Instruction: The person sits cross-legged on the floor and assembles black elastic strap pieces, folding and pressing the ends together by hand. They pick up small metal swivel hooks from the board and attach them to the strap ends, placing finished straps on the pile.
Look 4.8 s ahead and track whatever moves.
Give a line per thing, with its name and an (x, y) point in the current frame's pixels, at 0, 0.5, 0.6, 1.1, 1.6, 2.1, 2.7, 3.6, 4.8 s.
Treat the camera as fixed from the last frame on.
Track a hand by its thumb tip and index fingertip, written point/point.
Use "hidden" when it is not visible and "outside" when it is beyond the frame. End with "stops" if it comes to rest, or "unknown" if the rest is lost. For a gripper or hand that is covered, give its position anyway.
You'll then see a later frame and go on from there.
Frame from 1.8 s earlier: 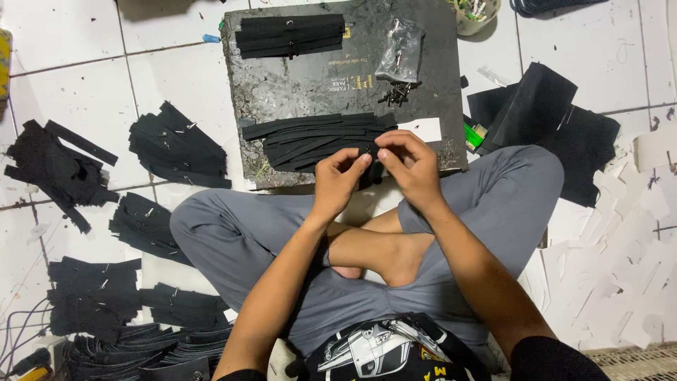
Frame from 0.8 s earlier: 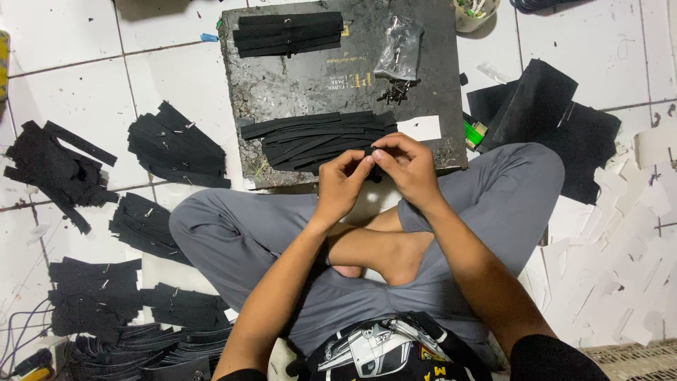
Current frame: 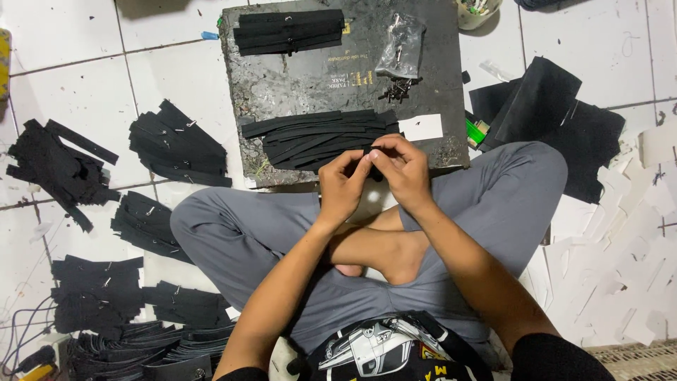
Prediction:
black zipper strip: (370, 167) (369, 167) (368, 165) (358, 161) (359, 163) (331, 151) (271, 41) (275, 38) hidden
left hand: (367, 158)/(371, 157) (364, 157)/(368, 156) (358, 151)/(362, 144) (340, 143)/(344, 143) (351, 146)/(348, 145) (284, 133)/(288, 134) (231, 73)/(207, 59) (267, 98)/(266, 82) (350, 163)/(343, 127)
right hand: (373, 153)/(373, 148) (373, 151)/(373, 149) (373, 154)/(374, 150) (367, 165)/(359, 158) (364, 163)/(362, 157) (366, 166)/(359, 150) (329, 53)/(321, 23) (376, 130)/(369, 126) (385, 127)/(383, 125)

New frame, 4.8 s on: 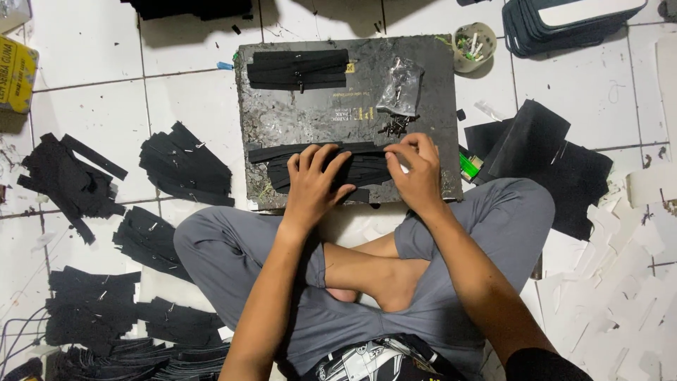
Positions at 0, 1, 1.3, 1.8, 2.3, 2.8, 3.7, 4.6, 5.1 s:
black zipper strip: (365, 155) (324, 169) (350, 194) (363, 190) (358, 193) (365, 188) (366, 189) (362, 185) (369, 187)
small metal zipper slider: hidden hidden hidden hidden hidden hidden (404, 130) (395, 154) (383, 168)
left hand: (354, 185)/(350, 152) (323, 164)/(329, 159) (353, 184)/(351, 190) (357, 181)/(358, 175) (354, 180)/(358, 183) (356, 178)/(360, 176) (373, 182)/(373, 180) (360, 170)/(360, 170) (365, 176)/(366, 174)
right hand: (389, 154)/(387, 152) (344, 221)/(342, 218) (372, 181)/(367, 173) (370, 182)/(372, 178) (364, 182)/(364, 178) (368, 176)/(367, 174) (405, 135)/(404, 131) (400, 154)/(394, 146) (389, 167)/(389, 160)

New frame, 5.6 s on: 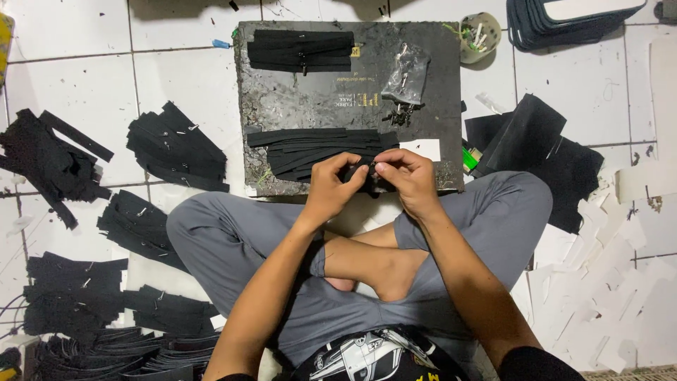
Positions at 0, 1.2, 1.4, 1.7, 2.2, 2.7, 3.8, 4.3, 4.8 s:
left hand: (364, 169)/(361, 169) (364, 166)/(365, 168) (365, 165)/(363, 169) (363, 166)/(361, 171) (365, 169)/(362, 171) (370, 174)/(372, 171) (371, 175)/(371, 176) (373, 176)/(374, 180) (369, 172)/(371, 171)

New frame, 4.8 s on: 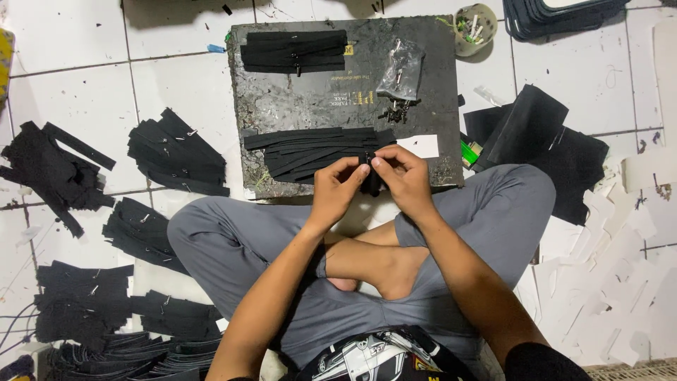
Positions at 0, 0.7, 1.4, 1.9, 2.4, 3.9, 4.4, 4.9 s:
black zipper strip: (370, 177) (370, 178) (366, 177) (351, 170) (347, 171) (296, 58) (296, 58) hidden
left hand: (367, 169)/(370, 167) (365, 168)/(369, 169) (359, 163)/(361, 160) (332, 149)/(337, 149) (340, 151)/(337, 148) (264, 92)/(266, 81) (354, 166)/(354, 157) (357, 176)/(353, 145)
right hand: (376, 162)/(375, 159) (371, 163)/(371, 161) (367, 170)/(370, 170) (359, 177)/(354, 166) (357, 170)/(356, 165) (359, 119)/(352, 112) (378, 161)/(378, 147) (379, 159)/(377, 151)

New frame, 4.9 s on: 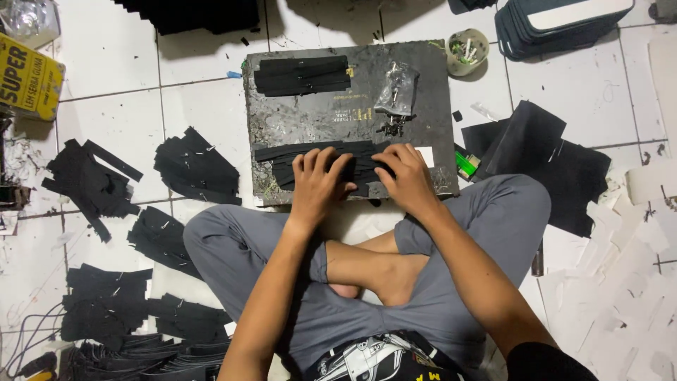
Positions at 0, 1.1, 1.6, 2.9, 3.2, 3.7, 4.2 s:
black zipper strip: hidden (357, 161) (360, 157) (384, 151) (387, 146) (385, 167) (331, 158)
left hand: (356, 184)/(350, 154) (353, 181)/(339, 137) (352, 175)/(337, 137) (340, 164)/(339, 140) (338, 161)/(335, 137) (363, 189)/(378, 185) (311, 157)/(310, 170)
right hand: (376, 168)/(374, 160) (386, 161)/(386, 157) (396, 155)/(393, 152) (418, 148)/(415, 134) (430, 141)/(434, 124) (405, 160)/(409, 147) (369, 163)/(364, 155)

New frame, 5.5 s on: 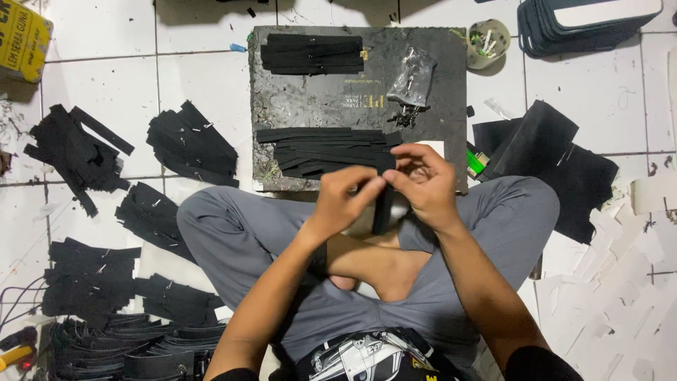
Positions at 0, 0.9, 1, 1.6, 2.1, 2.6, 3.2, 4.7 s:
black zipper strip: (383, 201) (363, 177) (365, 176) (374, 175) (373, 176) (366, 175) (363, 175) (372, 183)
small metal zipper slider: hidden hidden hidden hidden (403, 122) (419, 122) (385, 159) (375, 173)
left hand: (382, 184)/(380, 177) (357, 165)/(363, 166) (358, 164)/(363, 164) (368, 164)/(370, 162) (368, 167)/(368, 164) (357, 164)/(361, 161) (353, 162)/(354, 161) (368, 175)/(365, 174)
right hand: (386, 173)/(396, 151) (368, 168)/(367, 166) (372, 164)/(372, 163) (378, 164)/(378, 159) (405, 129)/(408, 121) (418, 127)/(421, 125) (384, 164)/(394, 165) (378, 176)/(377, 171)

